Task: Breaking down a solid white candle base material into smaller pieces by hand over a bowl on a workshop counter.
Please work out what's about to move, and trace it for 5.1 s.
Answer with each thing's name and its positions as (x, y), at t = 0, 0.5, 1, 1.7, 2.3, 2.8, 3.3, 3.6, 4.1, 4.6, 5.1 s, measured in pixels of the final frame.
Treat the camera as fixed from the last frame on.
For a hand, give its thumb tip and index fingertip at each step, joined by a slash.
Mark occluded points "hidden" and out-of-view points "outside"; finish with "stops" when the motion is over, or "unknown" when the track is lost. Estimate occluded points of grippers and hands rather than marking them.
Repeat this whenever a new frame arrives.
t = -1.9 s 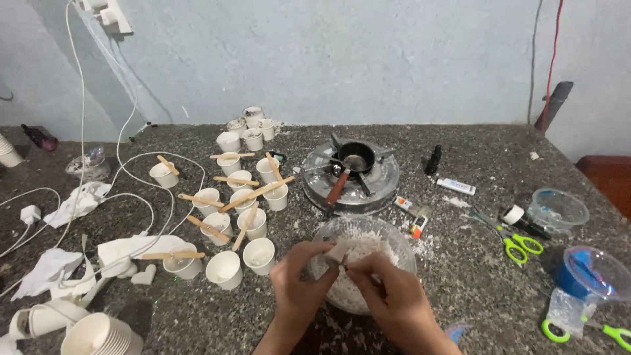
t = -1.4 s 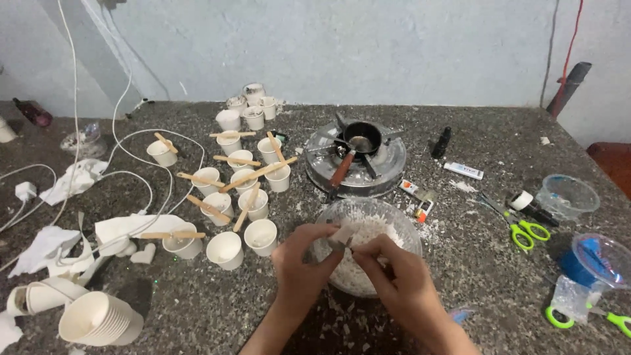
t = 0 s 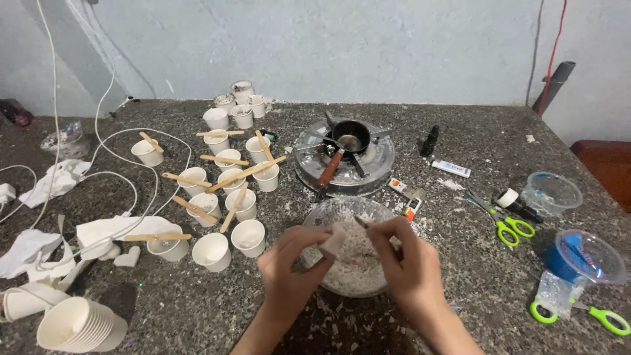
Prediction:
small metal blade: (361, 222) (340, 241) (363, 222) (330, 251) (348, 231) (329, 254) (332, 250) (336, 245) (343, 236) (329, 249) (328, 250)
right hand: (370, 242)/(368, 244) (352, 255)/(350, 255) (373, 242)/(370, 246) (343, 263)/(342, 261) (366, 245)/(363, 248) (344, 267)/(346, 266) (346, 262)/(346, 264) (348, 258)/(348, 261) (364, 246)/(360, 249) (345, 262)/(346, 263) (342, 263)/(343, 265)

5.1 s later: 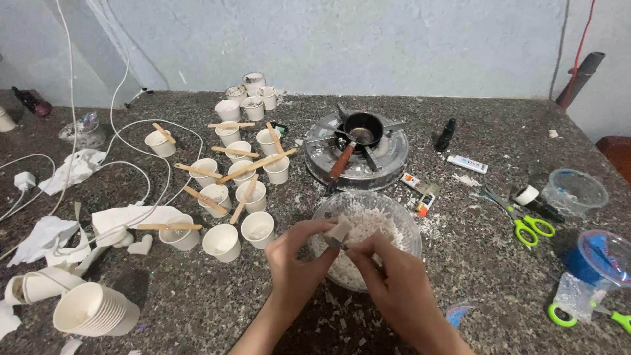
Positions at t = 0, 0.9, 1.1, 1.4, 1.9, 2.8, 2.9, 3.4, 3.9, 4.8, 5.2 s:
small white wax block: (338, 232) (337, 231) (339, 233) (337, 232) (339, 233) (339, 232) (339, 232) (340, 234) (339, 236) (341, 238) (330, 221)
small metal blade: (337, 244) (338, 244) (338, 247) (341, 245) (344, 242) (340, 245) (340, 245) (343, 242) (345, 239) (354, 230) (368, 218)
left hand: (343, 237)/(334, 226) (342, 237)/(332, 224) (346, 240)/(332, 225) (342, 237)/(330, 224) (346, 238)/(334, 228) (344, 237)/(333, 229) (342, 237)/(334, 229) (345, 239)/(337, 230) (341, 239)/(336, 231) (344, 239)/(338, 229) (342, 234)/(329, 212)
right hand: (352, 256)/(353, 259) (354, 257)/(356, 257) (351, 263)/(354, 263) (353, 259)/(356, 263) (355, 256)/(359, 259) (353, 258)/(357, 260) (352, 258)/(357, 262) (355, 254)/(359, 257) (356, 253)/(359, 255) (364, 245)/(365, 248) (379, 233)/(376, 239)

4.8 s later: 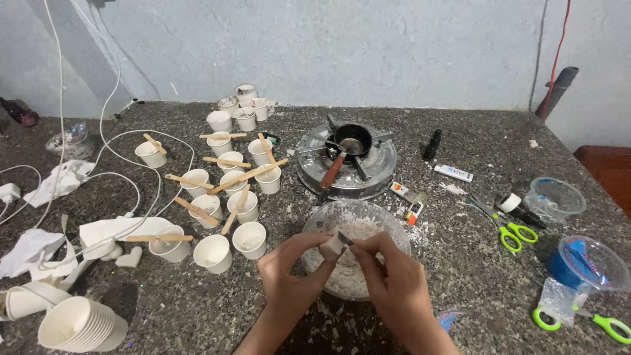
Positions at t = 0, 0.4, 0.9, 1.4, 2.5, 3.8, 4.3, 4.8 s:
small white wax block: (332, 247) (322, 230) (328, 239) (322, 233) (334, 248) (333, 248) (332, 245) (333, 242)
small metal blade: (345, 239) (359, 227) (357, 227) (353, 233) (344, 238) (345, 238) (339, 248) (333, 253)
left hand: (336, 247)/(330, 238) (334, 243)/(320, 221) (341, 250)/(333, 229) (336, 243)/(324, 224) (341, 250)/(331, 239) stops
right hand: (355, 253)/(357, 257) (369, 241)/(367, 247) (367, 241)/(366, 245) (362, 248)/(361, 253) (358, 254)/(359, 259) (356, 252)/(356, 256) (348, 258)/(350, 266) (345, 263)/(350, 272)

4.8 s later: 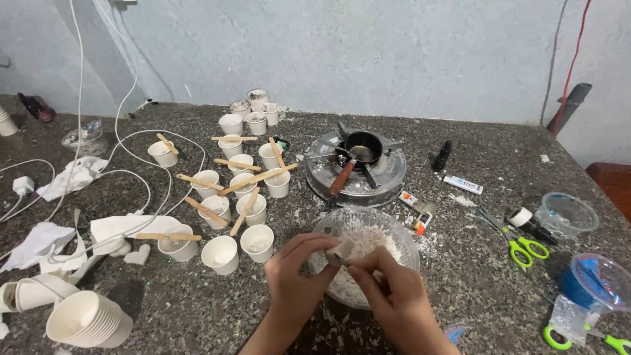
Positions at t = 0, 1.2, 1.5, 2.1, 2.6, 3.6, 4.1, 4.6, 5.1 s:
small metal blade: (340, 260) (348, 250) (341, 259) (351, 247) (353, 247) (342, 255) (347, 251) (352, 246) (361, 240)
right hand: (351, 272)/(357, 280) (358, 267)/(359, 272) (351, 270)/(357, 280) (360, 262)/(361, 270) (363, 261)/(363, 268) (352, 267)/(354, 279) (358, 264)/(358, 271) (362, 258)/(364, 264) (381, 252)/(376, 249)

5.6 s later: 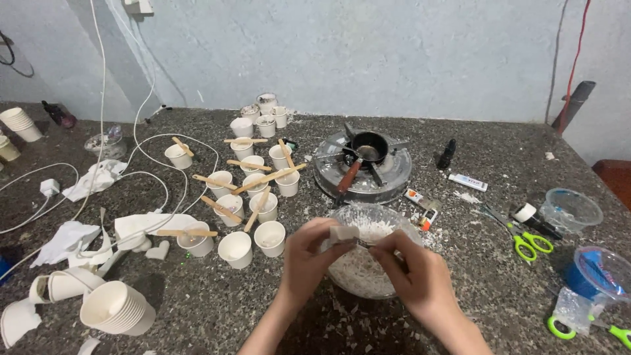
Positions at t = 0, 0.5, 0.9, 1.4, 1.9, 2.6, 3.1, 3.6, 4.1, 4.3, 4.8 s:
small white wax block: (343, 234) (348, 233) (344, 235) (347, 237) (349, 241) (348, 242) (351, 248) (348, 240) (348, 242) (348, 243) (338, 232)
small metal blade: (361, 244) (369, 234) (365, 243) (366, 238) (355, 246) (354, 247) (387, 228) (350, 249) (354, 242) (360, 237) (369, 234)
left hand: (352, 245)/(351, 237) (357, 246)/(355, 238) (356, 247)/(351, 228) (356, 244)/(351, 232) (356, 246)/(348, 233) (351, 245)/(347, 233) (354, 249)/(346, 238) (352, 245)/(343, 233) (351, 247)/(344, 234) (351, 248)/(345, 235) (349, 244)/(336, 226)
right hand: (377, 255)/(378, 260) (382, 249)/(383, 254) (375, 252)/(375, 254) (377, 252)/(377, 250) (365, 258)/(366, 264) (361, 260)/(364, 267) (396, 242)/(393, 239) (360, 261)/(364, 268) (365, 255)/(368, 260) (380, 247)/(378, 249) (381, 247)/(382, 248)

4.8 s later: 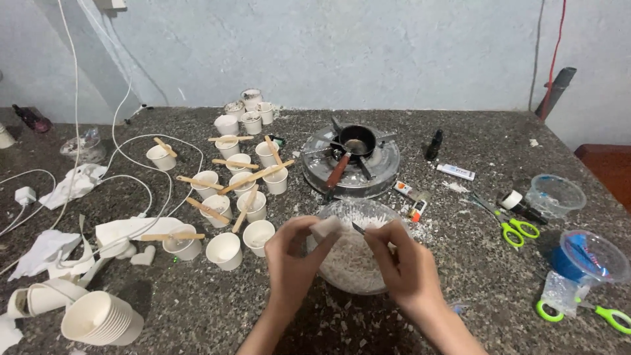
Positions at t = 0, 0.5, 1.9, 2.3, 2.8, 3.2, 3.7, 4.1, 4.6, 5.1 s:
small white wax block: (326, 229) (327, 227) (342, 234) (354, 249) (347, 239) (351, 241) (344, 234) (343, 235) (344, 236) (351, 246)
small metal blade: (359, 229) (360, 226) (346, 242) (363, 227) (355, 242) (358, 234) (350, 245) (349, 245) (350, 245) (353, 232)
left hand: (338, 240)/(324, 222) (333, 236)/(327, 219) (348, 245)/(355, 240) (355, 260)/(359, 246) (346, 251)/(350, 231) (349, 251)/(355, 239) (341, 248)/(347, 234) (343, 249)/(349, 235) (341, 251)/(345, 230) (354, 259)/(356, 242)
right hand: (370, 241)/(372, 242) (373, 239)/(374, 241) (366, 252)/(366, 253) (376, 239)/(373, 240) (370, 248)/(366, 254) (373, 242)/(368, 246) (368, 252)/(367, 254) (366, 251)/(366, 253) (366, 249)/(365, 254) (374, 240)/(370, 244)

